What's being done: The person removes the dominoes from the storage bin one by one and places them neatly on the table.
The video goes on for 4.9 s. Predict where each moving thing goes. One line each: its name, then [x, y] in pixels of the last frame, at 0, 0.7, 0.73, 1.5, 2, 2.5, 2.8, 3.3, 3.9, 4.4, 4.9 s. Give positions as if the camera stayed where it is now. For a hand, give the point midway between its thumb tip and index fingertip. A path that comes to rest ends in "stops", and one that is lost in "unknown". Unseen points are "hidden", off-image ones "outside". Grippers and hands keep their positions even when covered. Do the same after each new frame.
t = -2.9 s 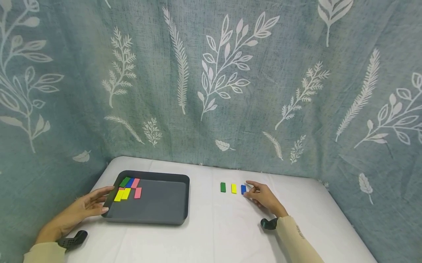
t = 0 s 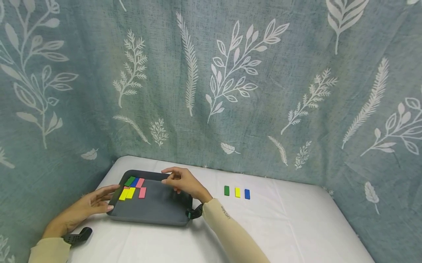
pink domino: [142, 193] [142, 193] [142, 193] [142, 193] [142, 193] [144, 189] [147, 186] [150, 182] [168, 177] [182, 179] [197, 181]
right hand: [170, 176] [162, 178] [161, 178] [156, 182] [153, 188] [152, 188] [154, 185] [158, 181] [175, 176] [189, 178] [204, 180]

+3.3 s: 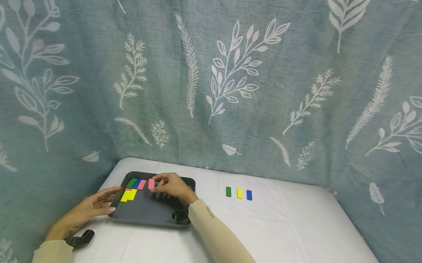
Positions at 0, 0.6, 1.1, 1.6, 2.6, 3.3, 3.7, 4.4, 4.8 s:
pink domino: [151, 184] [169, 179] [183, 181] [199, 183] [241, 189] [256, 194] [259, 195] stops
right hand: [159, 183] [176, 177] [190, 179] [206, 181] [246, 187] [260, 192] [263, 193] [263, 194] [262, 186]

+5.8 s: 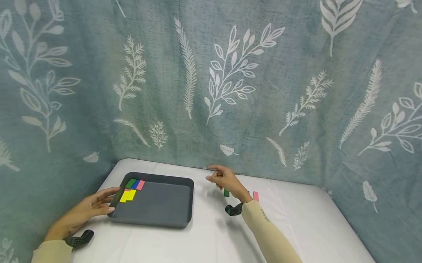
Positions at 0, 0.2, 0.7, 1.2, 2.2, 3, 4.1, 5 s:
right hand: [213, 171] [203, 170] [185, 172] [170, 175] [152, 185] [148, 185] [153, 188] [155, 187]

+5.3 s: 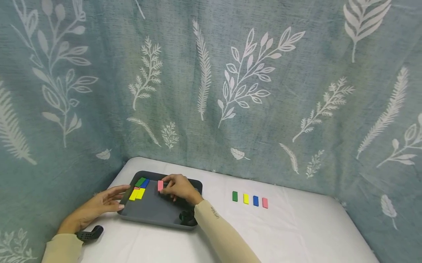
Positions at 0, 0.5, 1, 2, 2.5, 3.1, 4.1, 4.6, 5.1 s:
pink domino: [160, 186] [172, 182] [183, 182] [216, 188] [228, 195] [251, 199] [273, 203] stops
right hand: [168, 185] [178, 180] [190, 181] [222, 186] [235, 194] [255, 197] [277, 202] stops

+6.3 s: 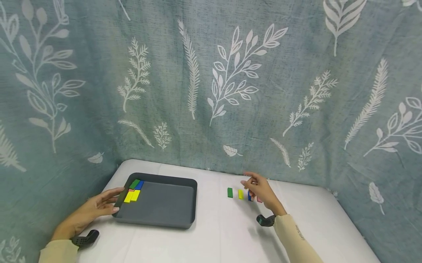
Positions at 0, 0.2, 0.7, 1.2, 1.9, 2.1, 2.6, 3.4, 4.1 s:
right hand: [246, 176] [238, 174] [217, 172] [196, 174] [174, 178] [170, 179] [161, 179] [152, 181] [149, 185]

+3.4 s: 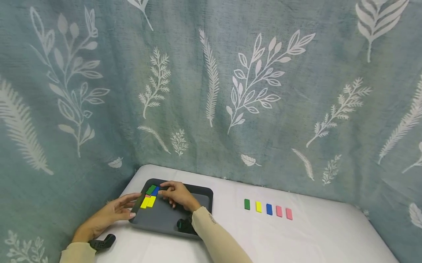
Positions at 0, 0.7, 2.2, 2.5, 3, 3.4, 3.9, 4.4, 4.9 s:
blue domino: [156, 191] [155, 191] [155, 192] [154, 192] [155, 192] [161, 191] [172, 187] [183, 190] [202, 193]
right hand: [168, 187] [165, 191] [164, 190] [163, 191] [165, 190] [170, 189] [180, 185] [191, 189] [209, 193]

